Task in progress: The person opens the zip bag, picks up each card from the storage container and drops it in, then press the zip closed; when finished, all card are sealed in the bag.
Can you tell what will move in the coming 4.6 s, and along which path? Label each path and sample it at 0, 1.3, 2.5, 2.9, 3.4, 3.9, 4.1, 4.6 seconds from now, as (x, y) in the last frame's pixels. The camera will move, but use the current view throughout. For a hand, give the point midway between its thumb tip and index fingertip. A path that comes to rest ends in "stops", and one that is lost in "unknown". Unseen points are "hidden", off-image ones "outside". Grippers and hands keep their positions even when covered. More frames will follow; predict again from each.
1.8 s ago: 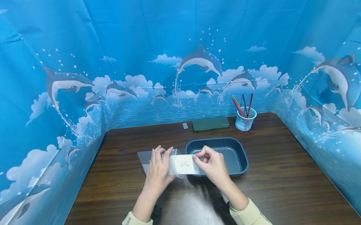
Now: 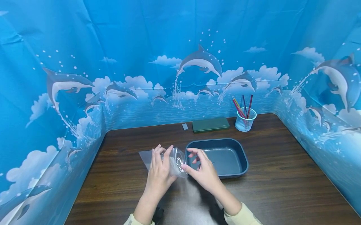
clear plastic zip bag: (161, 163) (193, 177) (192, 182) (191, 181) (192, 181) (190, 181) (190, 180) (187, 175)
white card with small drawing: (171, 167) (200, 184) (199, 190) (198, 188) (197, 188) (196, 189) (196, 187) (194, 181)
left hand: (172, 161) (184, 165) (187, 169) (186, 169) (187, 169) (186, 168) (185, 168) (175, 166)
right hand: (179, 159) (194, 164) (192, 169) (191, 168) (191, 168) (189, 167) (189, 167) (194, 164)

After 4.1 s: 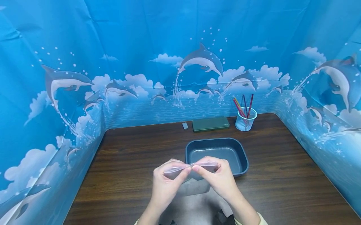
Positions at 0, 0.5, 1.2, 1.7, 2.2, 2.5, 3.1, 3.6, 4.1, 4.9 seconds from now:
clear plastic zip bag: (191, 180) (188, 175) (181, 176) (181, 175) (171, 169) (167, 166) (164, 167) (166, 170) (167, 173) (167, 176)
white card with small drawing: (197, 187) (195, 181) (189, 182) (186, 184) (181, 179) (178, 176) (175, 172) (173, 175) (173, 180) (172, 183)
left hand: (186, 168) (176, 166) (163, 165) (160, 161) (150, 153) (143, 149) (137, 148) (148, 153) (149, 155) (150, 158)
right hand: (190, 166) (195, 164) (197, 166) (197, 164) (189, 168) (185, 181) (184, 179) (179, 183) (179, 187) (179, 191)

